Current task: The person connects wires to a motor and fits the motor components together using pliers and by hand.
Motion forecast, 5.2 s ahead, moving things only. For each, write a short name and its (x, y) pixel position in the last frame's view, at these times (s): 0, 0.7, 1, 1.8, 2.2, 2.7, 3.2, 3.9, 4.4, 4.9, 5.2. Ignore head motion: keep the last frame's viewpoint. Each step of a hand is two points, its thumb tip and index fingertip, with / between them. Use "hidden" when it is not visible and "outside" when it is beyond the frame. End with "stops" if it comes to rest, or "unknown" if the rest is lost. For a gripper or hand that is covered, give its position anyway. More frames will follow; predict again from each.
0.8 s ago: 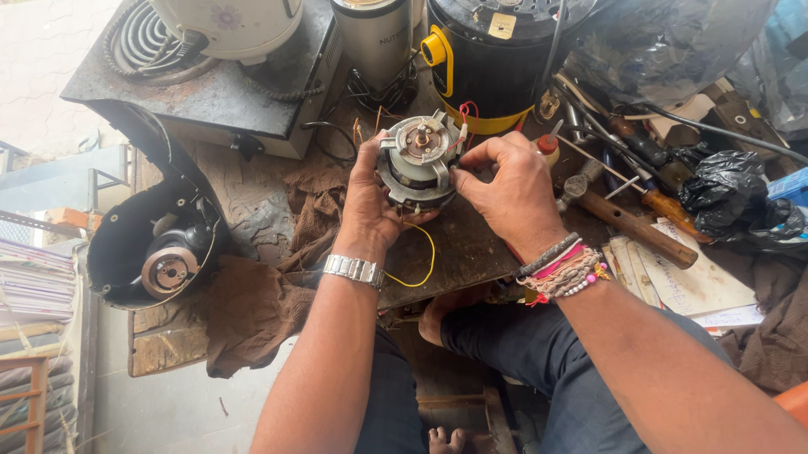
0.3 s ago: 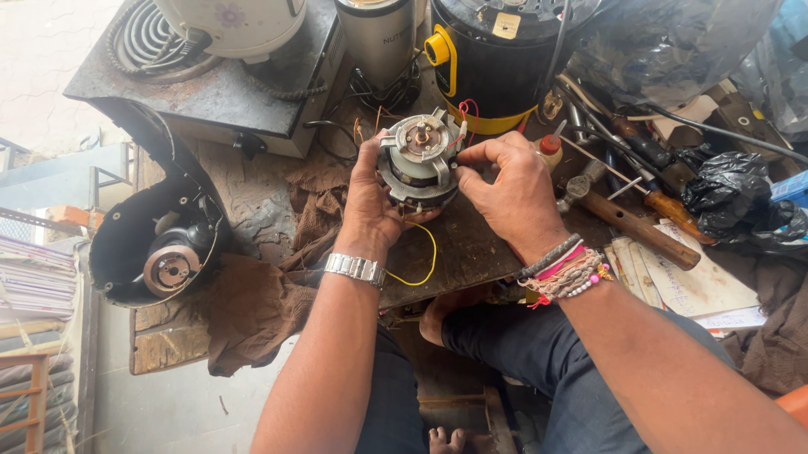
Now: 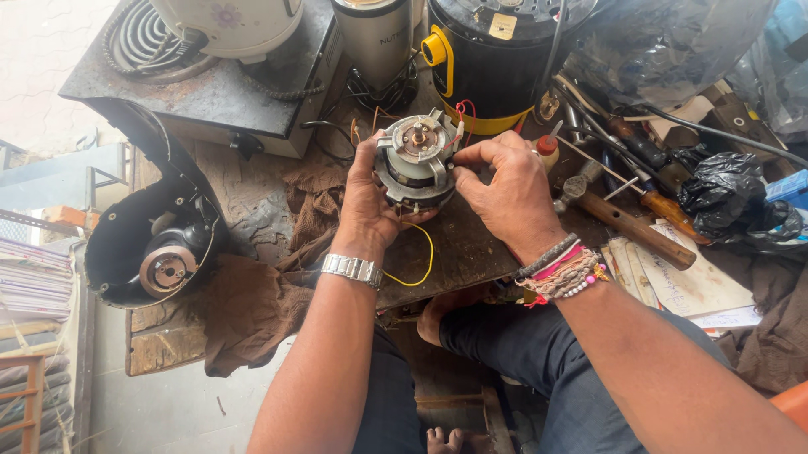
right hand: (452, 175)/(463, 162) (450, 177)/(463, 162) (452, 178)/(466, 165) (451, 177)/(463, 164) (450, 177)/(462, 165) (450, 177)/(461, 163) (449, 177)/(461, 165) (448, 175)/(463, 169) (455, 168)/(462, 152) stops

